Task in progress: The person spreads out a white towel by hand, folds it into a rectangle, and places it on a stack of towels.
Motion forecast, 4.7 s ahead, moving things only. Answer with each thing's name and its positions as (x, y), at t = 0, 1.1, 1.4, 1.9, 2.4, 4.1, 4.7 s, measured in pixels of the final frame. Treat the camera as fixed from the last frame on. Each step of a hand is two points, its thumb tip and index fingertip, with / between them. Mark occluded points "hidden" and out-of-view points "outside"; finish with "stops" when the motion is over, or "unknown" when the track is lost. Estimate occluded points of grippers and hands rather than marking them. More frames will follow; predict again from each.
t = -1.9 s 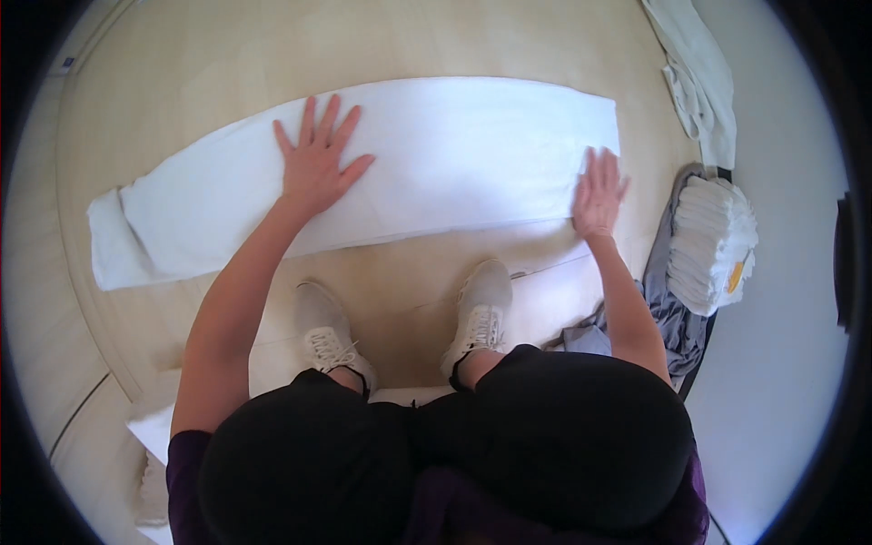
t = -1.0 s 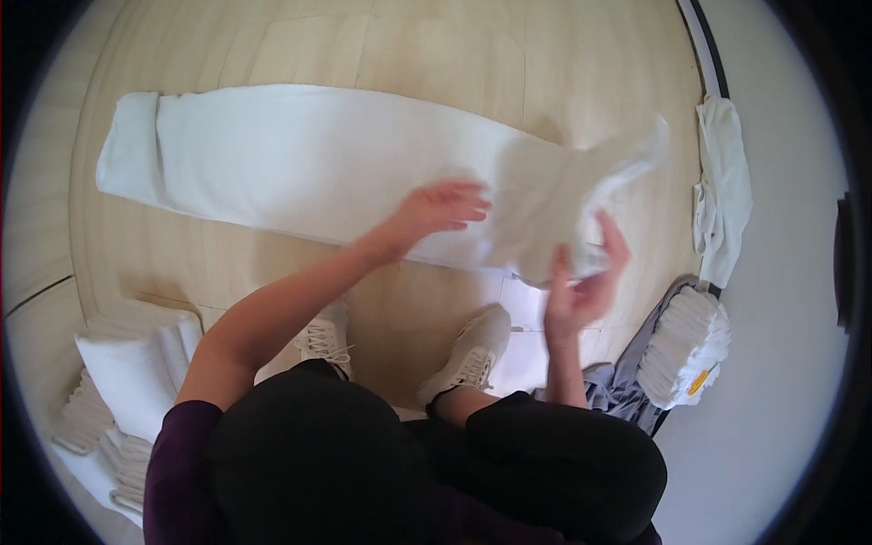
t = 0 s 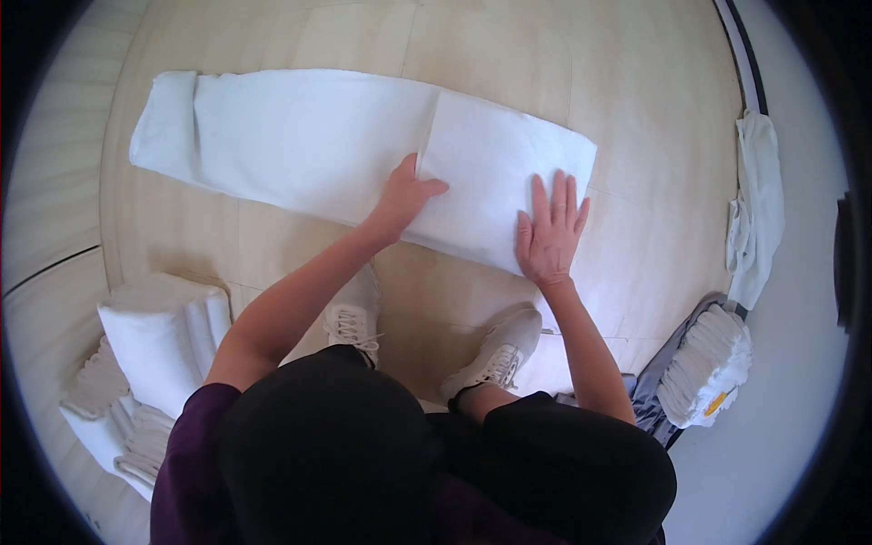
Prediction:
white towel: (381, 153) (498, 190) (496, 190) (465, 155) (434, 141) (426, 136) (438, 134)
left hand: (442, 187)/(435, 163) (319, 221)/(306, 210) (296, 206)/(300, 194) (385, 200)/(400, 183) (365, 124)/(365, 90) (303, 148)/(303, 138) (377, 78)/(370, 77)
right hand: (522, 221)/(536, 183) (427, 183)/(414, 153) (408, 151)/(402, 134) outside outside outside outside

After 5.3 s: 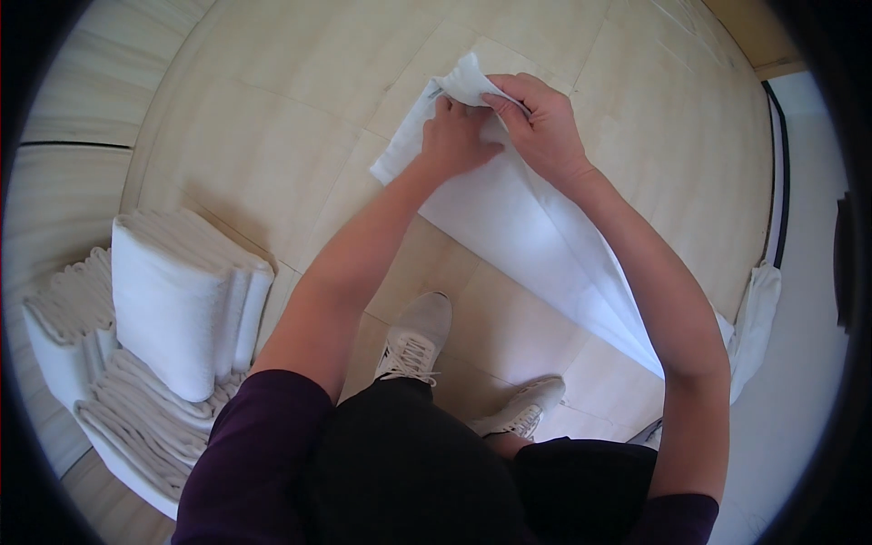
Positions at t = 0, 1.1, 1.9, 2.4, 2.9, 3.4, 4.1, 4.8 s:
white towel: (545, 232) (578, 216) (559, 229) (563, 217) (561, 223) (556, 222) (625, 270) (616, 271)
left hand: (493, 146)/(485, 110) (427, 137)/(436, 137) (365, 152)/(354, 126) (509, 143)/(515, 109) (387, 85)/(359, 64) (368, 112)/(363, 111) (567, 237)/(580, 206) (532, 172)/(538, 128)
right hand: (493, 101)/(482, 85) (466, 182)/(439, 157) (604, 325)/(605, 303) (595, 223)/(623, 193) (606, 277)/(625, 251) (489, 270)/(499, 228) (559, 256)/(567, 235) (573, 213)/(603, 185)

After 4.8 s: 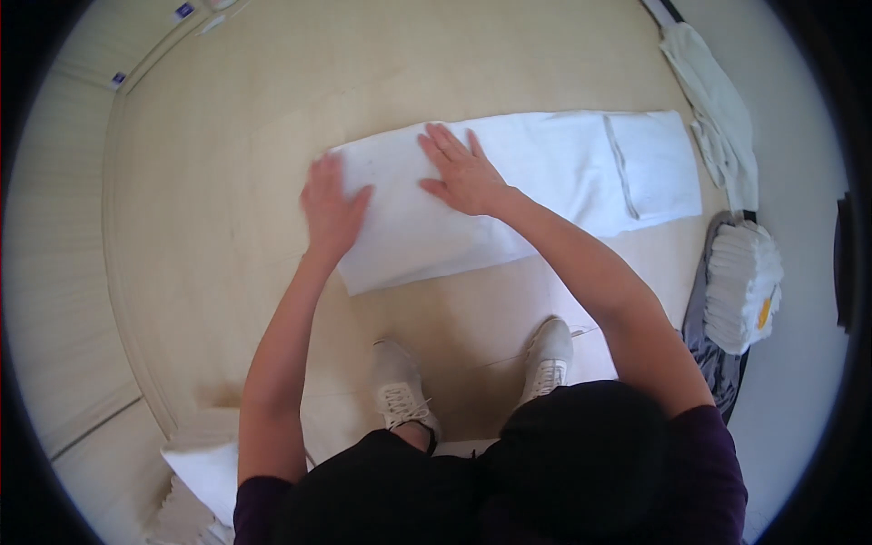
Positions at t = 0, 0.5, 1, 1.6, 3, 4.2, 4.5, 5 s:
white towel: (511, 188) (501, 187) (544, 185) (530, 198) (508, 224) (503, 242) (494, 245) (322, 318)
left hand: (365, 190)/(336, 156) (300, 214)/(313, 203) (443, 152)/(429, 129) (410, 150)/(403, 154) (464, 196)/(443, 171) (508, 203)/(505, 155) (474, 194)/(426, 171) (266, 353)/(265, 315)
right hand: (424, 185)/(426, 137) (405, 231)/(411, 181) (546, 194)/(543, 194) (539, 231)/(540, 220) (565, 289)/(531, 275) (553, 241)/(574, 201) (570, 235)/(561, 238) (532, 249)/(527, 239)

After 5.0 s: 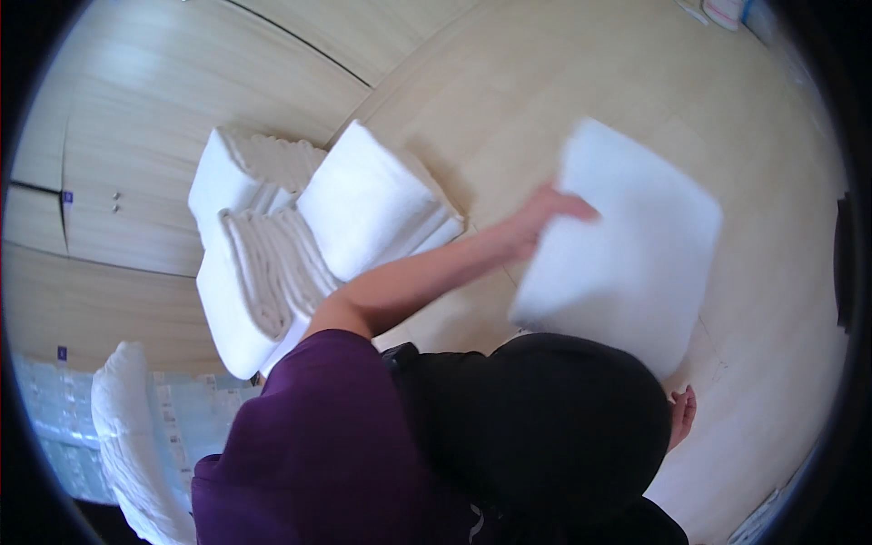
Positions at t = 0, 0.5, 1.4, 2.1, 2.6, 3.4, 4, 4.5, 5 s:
white towel: (624, 252) (344, 159) hidden hidden hidden (367, 165) stops
white towel: outside outside outside outside outside (798, 436) (752, 285) (662, 247) (689, 306)
left hand: (590, 214)/(604, 200) (276, 186)/(296, 173) unknown
right hand: (686, 395)/(688, 387) (640, 402)/(647, 392) (589, 531)/(598, 531) (456, 534)/outside outside (767, 458)/(802, 409) unknown

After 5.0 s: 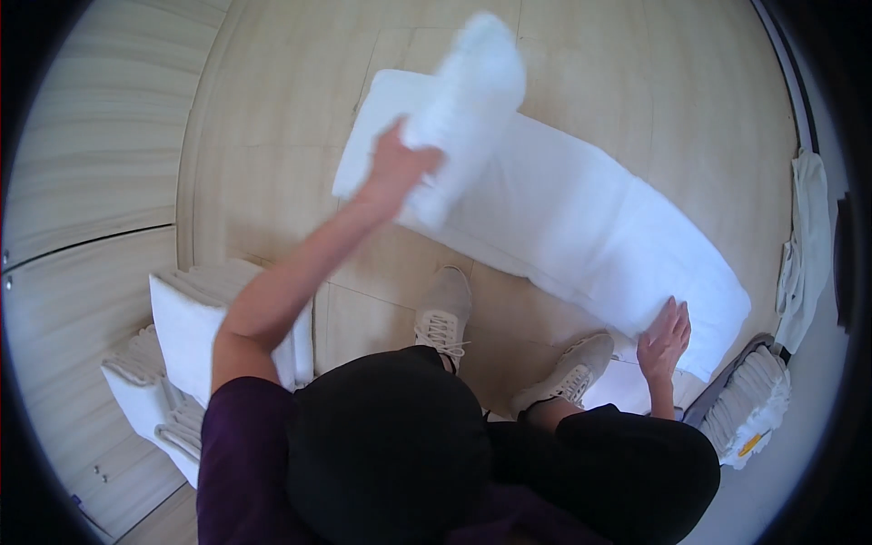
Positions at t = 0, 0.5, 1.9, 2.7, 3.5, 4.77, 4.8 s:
white towel: (545, 204) (454, 181) (460, 175) (502, 144) (624, 192) (484, 173) (485, 173)
left hand: (436, 155)/(432, 136) (281, 175)/(273, 149) (321, 112)/(323, 110) (365, 122)/(374, 96) (316, 127)/(317, 115) (268, 214)/(280, 199) (264, 212)/(276, 195)
right hand: (657, 339)/(675, 303) (701, 328)/(702, 316) (729, 342)/(733, 337) (707, 276)/(710, 250) (714, 290)/(714, 275) (740, 400)/(746, 391) (742, 401)/(747, 393)

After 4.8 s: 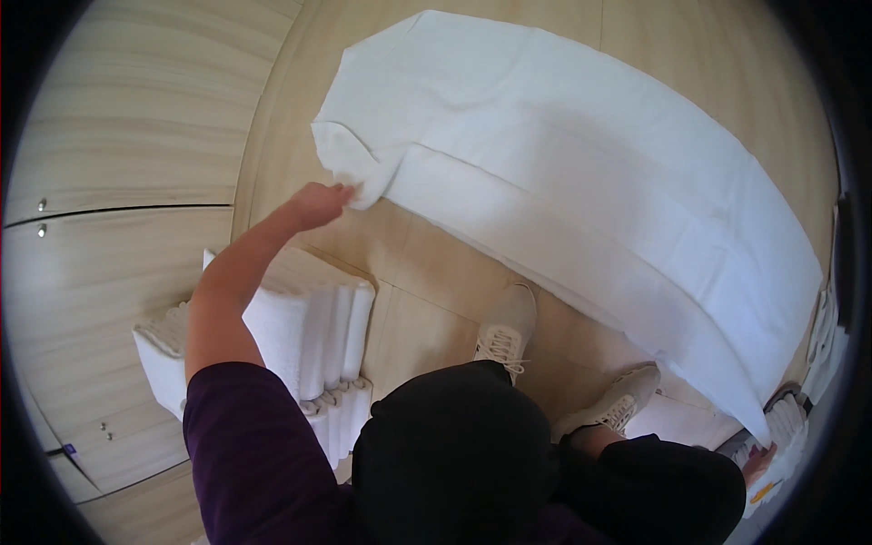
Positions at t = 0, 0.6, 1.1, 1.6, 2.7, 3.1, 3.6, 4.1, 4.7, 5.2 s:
white towel: (572, 198) (559, 219) (624, 233) (632, 215) (638, 221) (629, 232) (655, 230) (629, 255) (652, 270) (662, 260)
left hand: (335, 207)/(349, 192) (223, 197)/(232, 185) (224, 145)/(229, 142) (374, 139)/(373, 108) (560, 70)/(577, 51) (476, 62)/(487, 55) (404, 52)/(402, 43) (388, 195)/(400, 189) (569, 246)/(626, 194) (531, 226)/(588, 165)
right hand: (762, 449)/(768, 442) (739, 494)/(745, 487) (777, 446)/(780, 437) (756, 380)/(771, 368) (767, 213)/(766, 181) (778, 269)/(778, 250) (817, 318)/(822, 300) (748, 400)/(760, 376) (640, 255)/(648, 223) (733, 318)/(749, 300)

